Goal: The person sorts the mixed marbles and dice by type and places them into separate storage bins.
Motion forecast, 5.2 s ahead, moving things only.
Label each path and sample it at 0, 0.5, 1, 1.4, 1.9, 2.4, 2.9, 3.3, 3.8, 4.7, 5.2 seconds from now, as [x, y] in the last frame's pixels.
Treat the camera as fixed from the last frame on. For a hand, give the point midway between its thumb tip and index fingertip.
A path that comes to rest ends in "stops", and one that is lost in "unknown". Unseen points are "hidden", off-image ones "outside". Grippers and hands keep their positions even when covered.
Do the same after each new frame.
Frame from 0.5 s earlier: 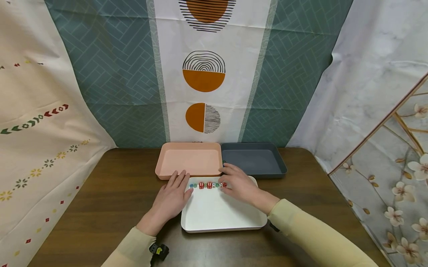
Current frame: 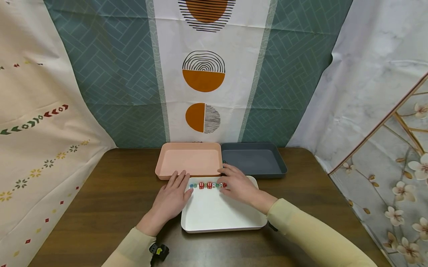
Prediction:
green glass marble: [218, 185] [218, 185] [218, 185] [218, 187] [219, 187] [222, 186] [227, 181] [233, 174] [236, 170] [236, 166] [237, 164]
right hand: [217, 188] [216, 188] [216, 188] [216, 190] [216, 191] [220, 188] [226, 183] [231, 177] [234, 171] [234, 167] [235, 165]

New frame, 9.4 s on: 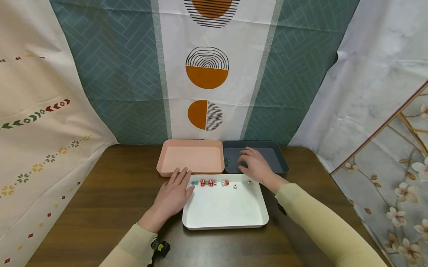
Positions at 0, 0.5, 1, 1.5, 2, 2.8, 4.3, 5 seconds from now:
right hand: [237, 167] [231, 169] [225, 171] [214, 176] [208, 182] [207, 184] stops

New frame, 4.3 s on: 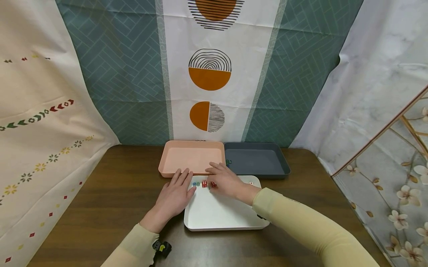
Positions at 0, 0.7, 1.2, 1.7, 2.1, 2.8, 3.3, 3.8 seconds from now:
yellowish glass marble: [209, 185] [210, 185] [212, 185] [218, 181] [225, 174] [233, 167] [235, 164] [238, 163]
right hand: [208, 188] [210, 188] [211, 187] [217, 183] [224, 177] [231, 169] [234, 165] [237, 164]

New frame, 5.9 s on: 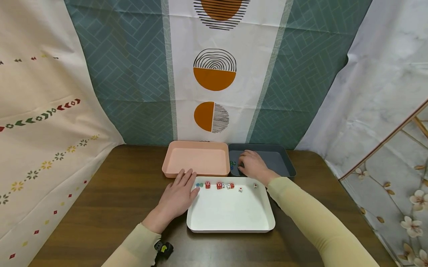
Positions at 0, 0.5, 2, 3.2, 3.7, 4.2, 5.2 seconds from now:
right hand: [238, 167] [238, 167] [235, 173] [217, 182] [210, 183] [205, 186] [201, 187]

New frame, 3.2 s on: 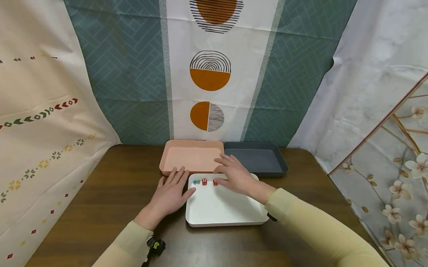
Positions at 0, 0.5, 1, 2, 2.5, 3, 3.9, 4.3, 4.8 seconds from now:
green glass marble: [198, 182] [198, 182] [198, 182] [198, 182] [199, 182] [199, 182] [202, 182] [208, 177] [220, 170]
right hand: [214, 178] [207, 179] [202, 182] [198, 184] [198, 184] [198, 186] [200, 185] [207, 179] [219, 173]

